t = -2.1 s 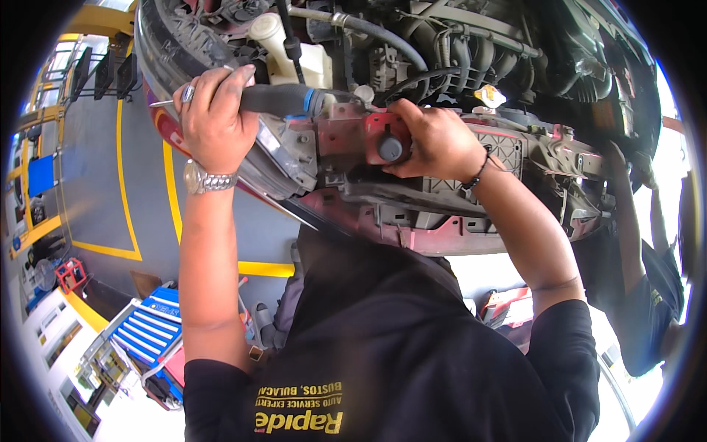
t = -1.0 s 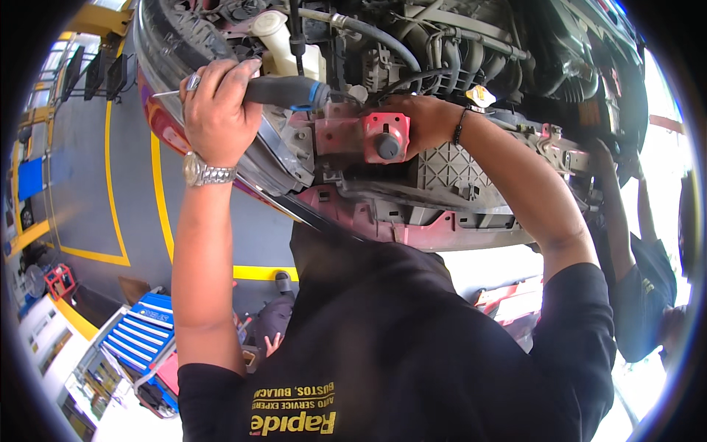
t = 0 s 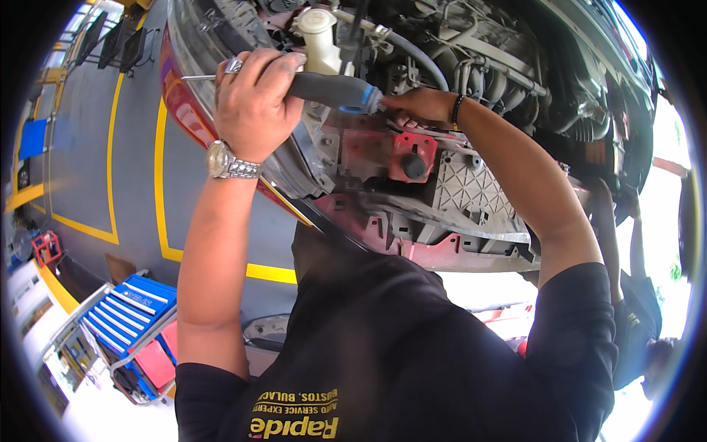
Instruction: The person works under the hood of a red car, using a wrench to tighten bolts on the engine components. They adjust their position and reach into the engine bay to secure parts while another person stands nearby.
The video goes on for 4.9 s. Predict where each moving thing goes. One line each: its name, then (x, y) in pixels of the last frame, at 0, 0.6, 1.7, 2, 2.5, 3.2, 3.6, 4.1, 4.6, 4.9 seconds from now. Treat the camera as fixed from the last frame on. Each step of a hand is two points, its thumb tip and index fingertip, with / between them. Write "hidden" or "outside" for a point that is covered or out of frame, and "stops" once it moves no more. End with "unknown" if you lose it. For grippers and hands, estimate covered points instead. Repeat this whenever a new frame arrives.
long screwdriver with black and blue handle: (359, 96) (370, 109) (387, 133) (497, 98) (489, 121) (474, 119) (473, 121) (467, 115) (467, 117) (467, 128)
left hand: (296, 75)/(301, 60) (296, 79)/(301, 63) (319, 113)/(337, 79) (449, 93)/(486, 70) (371, 127)/(373, 114) (373, 133)/(363, 129) (368, 132)/(360, 124) stops
right hand: (384, 112)/(391, 122) (379, 104)/(371, 128) (430, 86)/(425, 96) (523, 121)/(512, 89) (514, 136)/(503, 113) (500, 133)/(486, 112) (501, 134)/(481, 118) (490, 124)/(474, 111) (488, 130)/(473, 113) (481, 140)/(471, 127)

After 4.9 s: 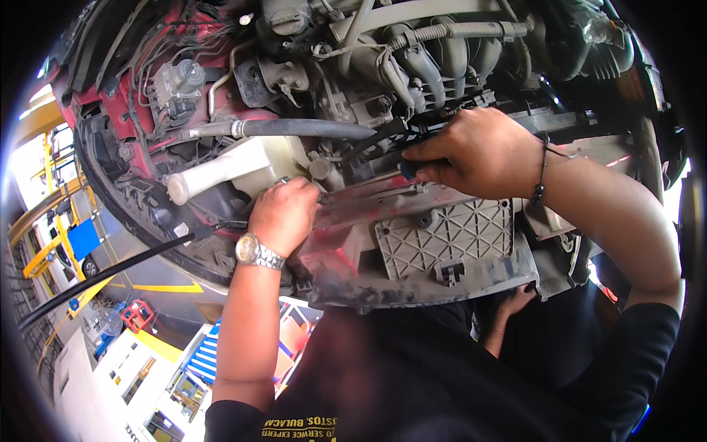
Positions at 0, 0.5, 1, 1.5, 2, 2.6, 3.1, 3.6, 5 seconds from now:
long screwdriver with black and blue handle: (407, 169) (445, 127) hidden hidden hidden hidden hidden hidden hidden
left hand: (315, 206)/(308, 198) (332, 181)/(326, 183) (336, 179)/(327, 174) (337, 177)/(326, 179) (254, 270)/(253, 260) (298, 185)/(305, 175) (343, 192)/(342, 204) (346, 191)/(343, 201) (336, 192)/(321, 192)
right hand: (430, 179)/(415, 159) (476, 131)/(455, 109) unknown

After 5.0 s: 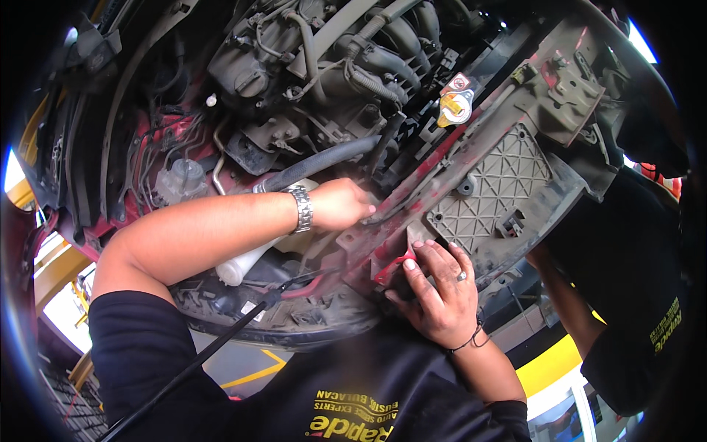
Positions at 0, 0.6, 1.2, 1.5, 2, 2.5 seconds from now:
left hand: (373, 211)/(360, 219) (367, 205)/(367, 203) (372, 217)/(369, 210) (369, 216)/(369, 210) (369, 214)/(366, 208) (352, 228)/(363, 201)

